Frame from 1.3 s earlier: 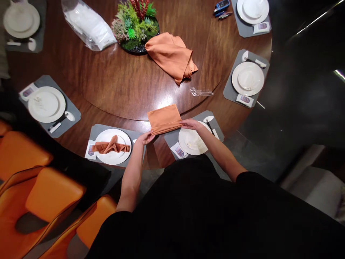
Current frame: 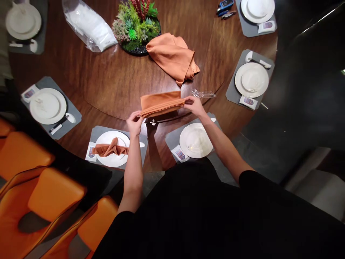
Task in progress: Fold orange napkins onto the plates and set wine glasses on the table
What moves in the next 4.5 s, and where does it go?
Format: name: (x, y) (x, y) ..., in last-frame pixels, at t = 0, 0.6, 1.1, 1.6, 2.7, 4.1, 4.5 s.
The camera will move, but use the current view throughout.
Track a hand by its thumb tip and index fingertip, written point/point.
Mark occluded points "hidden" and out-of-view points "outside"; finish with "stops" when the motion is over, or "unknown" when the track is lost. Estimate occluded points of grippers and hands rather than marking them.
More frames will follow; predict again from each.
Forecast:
orange cloth napkin: (162, 105) (165, 111) (167, 113) (165, 113) (165, 110) (163, 113) (164, 114)
left hand: (145, 114)/(141, 114) (159, 123)/(161, 117) (157, 118)/(159, 115) (158, 120)/(159, 118) (166, 124)/(162, 113) (162, 113)/(157, 110) (163, 118)/(168, 115)
right hand: (179, 106)/(184, 100) (177, 113)/(174, 112) (179, 115)/(176, 112) (180, 118)/(177, 115) unknown

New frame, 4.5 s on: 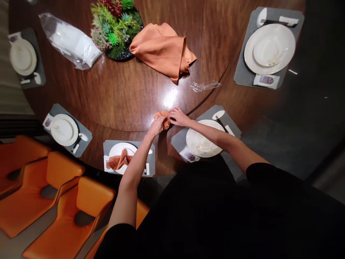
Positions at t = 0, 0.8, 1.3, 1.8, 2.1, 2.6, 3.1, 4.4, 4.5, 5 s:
orange cloth napkin: (164, 119) (159, 117) (162, 120) (175, 133) (182, 156) (247, 168) (305, 155) (210, 134) (210, 134) (214, 135)
left hand: (164, 124)/(168, 119) (166, 123)/(167, 124) (164, 124)/(157, 121) unknown
right hand: (169, 120)/(167, 120) (158, 115)/(158, 112) (161, 114)/(158, 114) (175, 126)/(173, 123) (192, 157)/(182, 142) (248, 169)/(238, 156) (301, 133)/(283, 143) (245, 114)/(242, 114) stops

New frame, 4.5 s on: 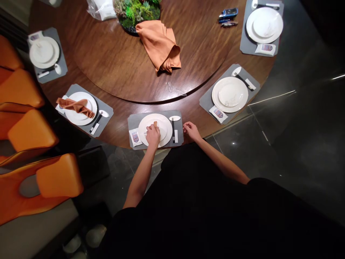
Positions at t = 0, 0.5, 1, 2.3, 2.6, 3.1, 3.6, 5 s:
orange cloth napkin: (160, 45) (160, 45) (160, 45) (160, 45) (160, 45) (160, 45) (160, 45) (287, 105)
left hand: (157, 127)/(154, 126) (152, 137)/(148, 133) (157, 132)/(152, 129) (141, 135)/(139, 130) (143, 134)/(142, 131) (148, 142)/(146, 139) (170, 140)/(170, 143) (323, 128)/(331, 121)
right hand: (183, 125)/(184, 126) (185, 126)/(185, 126) (181, 128)/(182, 129) (171, 133)/(167, 124) (170, 133)/(166, 127) (171, 132)/(167, 126) (179, 92)/(176, 93) unknown

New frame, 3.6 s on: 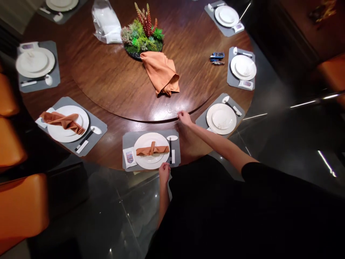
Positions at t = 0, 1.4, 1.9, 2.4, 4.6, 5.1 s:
orange cloth napkin: (161, 72) (276, 136) (291, 159) (273, 150) (199, 99) (190, 61)
left hand: (169, 162)/(170, 165) (321, 172)/(326, 166) outside outside unknown
right hand: (179, 114)/(176, 114) outside unknown

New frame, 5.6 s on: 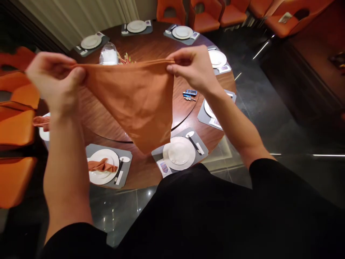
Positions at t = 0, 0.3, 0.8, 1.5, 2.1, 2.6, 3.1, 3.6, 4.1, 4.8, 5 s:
orange cloth napkin: (137, 97) (151, 71) (167, 108) (168, 109) (169, 109) (169, 110) (170, 112) (170, 106) (170, 112) (171, 116) (171, 116)
left hand: (75, 66)/(69, 61) (112, 50)/(106, 45) (159, 131)/(157, 131) unknown
right hand: (162, 69)/(164, 62) (169, 35)/(173, 31) (179, 125)/(181, 126) (179, 129)/(183, 130) (181, 127)/(187, 129) (180, 128)/(188, 129) (182, 129)/(186, 128) (185, 118)/(188, 117) (180, 125)/(186, 127) (180, 129)/(184, 130) (182, 131)/(186, 130)

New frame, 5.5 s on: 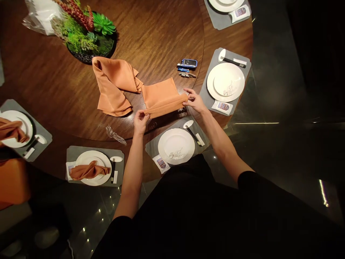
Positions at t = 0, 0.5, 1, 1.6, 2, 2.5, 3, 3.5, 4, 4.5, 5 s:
orange cloth napkin: (163, 99) (163, 104) (164, 110) (166, 119) (162, 139) (155, 146) (159, 112) (160, 113) (162, 113) (169, 112) (160, 117)
left hand: (151, 113)/(146, 114) (151, 119)/(149, 120) (155, 124)/(150, 125) (149, 129)/(147, 129) (131, 157)/(125, 154) (118, 150)/(114, 150) (146, 122)/(144, 122) (150, 124)/(152, 125) (156, 125)/(154, 121) (167, 126)/(164, 119) (162, 120)/(153, 113)
right hand: (181, 105)/(186, 102) (179, 114)/(183, 114) (177, 116)/(184, 116) (183, 120)/(185, 116) (190, 133)/(194, 122) (183, 130)/(189, 120) (171, 112)/(175, 106) (174, 117)/(171, 115) (179, 117)/(174, 114) (157, 100)/(158, 97) (153, 112)/(152, 109)

